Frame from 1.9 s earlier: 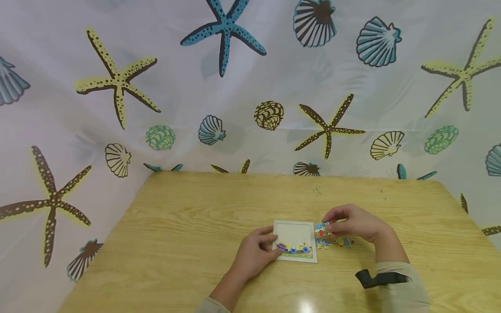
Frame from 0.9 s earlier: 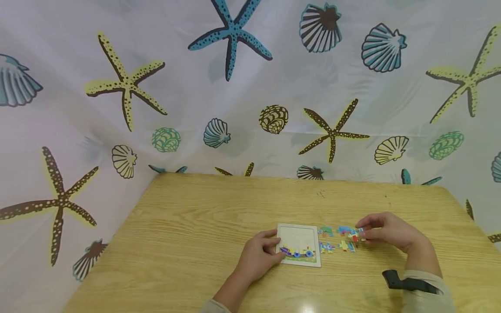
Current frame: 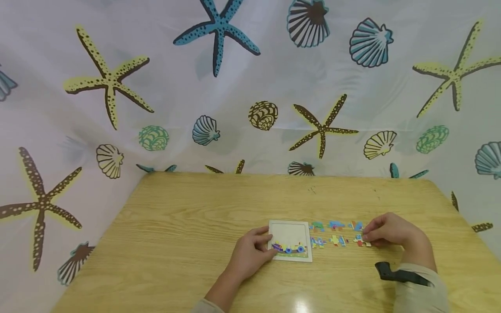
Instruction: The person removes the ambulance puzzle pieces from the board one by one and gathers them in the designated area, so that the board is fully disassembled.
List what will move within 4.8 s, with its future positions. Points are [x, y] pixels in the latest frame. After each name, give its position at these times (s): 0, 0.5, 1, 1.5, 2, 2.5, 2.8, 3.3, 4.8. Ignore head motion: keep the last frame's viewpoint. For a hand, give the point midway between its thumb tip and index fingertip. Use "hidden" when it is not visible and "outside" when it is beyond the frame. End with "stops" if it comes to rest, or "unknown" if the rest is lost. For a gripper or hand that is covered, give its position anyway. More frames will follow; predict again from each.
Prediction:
right hand: [339, 229] [339, 230] [326, 218] [313, 210] [295, 216] [279, 219] [269, 224] [262, 231] [261, 228]

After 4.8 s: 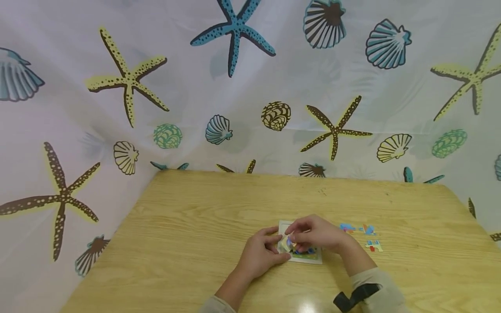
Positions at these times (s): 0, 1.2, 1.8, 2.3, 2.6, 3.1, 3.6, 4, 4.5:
corner puzzle piece with purple patch: [287, 244] [332, 253] [332, 258] stops
edge puzzle piece with blue wheel and purple tab: [299, 252] [299, 252] [299, 252] [299, 252] [299, 252] [299, 252] [300, 251] [301, 250] [310, 251]
right hand: [272, 228] [311, 239] [312, 245] [310, 244] [300, 240] [286, 236] [286, 238] [285, 240] [294, 240]

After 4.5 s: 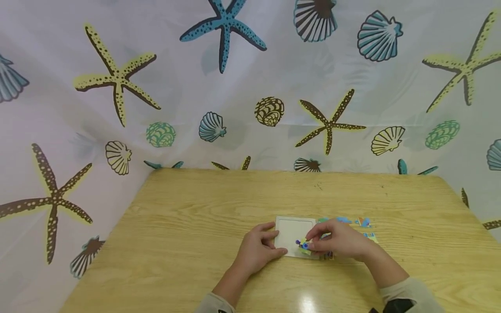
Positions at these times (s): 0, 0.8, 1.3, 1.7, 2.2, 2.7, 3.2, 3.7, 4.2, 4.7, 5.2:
edge puzzle piece with blue wheel and purple tab: [305, 246] [331, 247] [346, 250] [350, 253] stops
corner puzzle piece with blue wheel: [308, 246] [308, 246] [308, 246] [308, 246] [308, 246] [308, 246] [308, 246] [308, 246] [312, 246] [315, 247] [330, 245]
right hand: [289, 235] [315, 234] [327, 237] [330, 240] [331, 233] [315, 226] [294, 228] [291, 231] [293, 233] [298, 233] [311, 232]

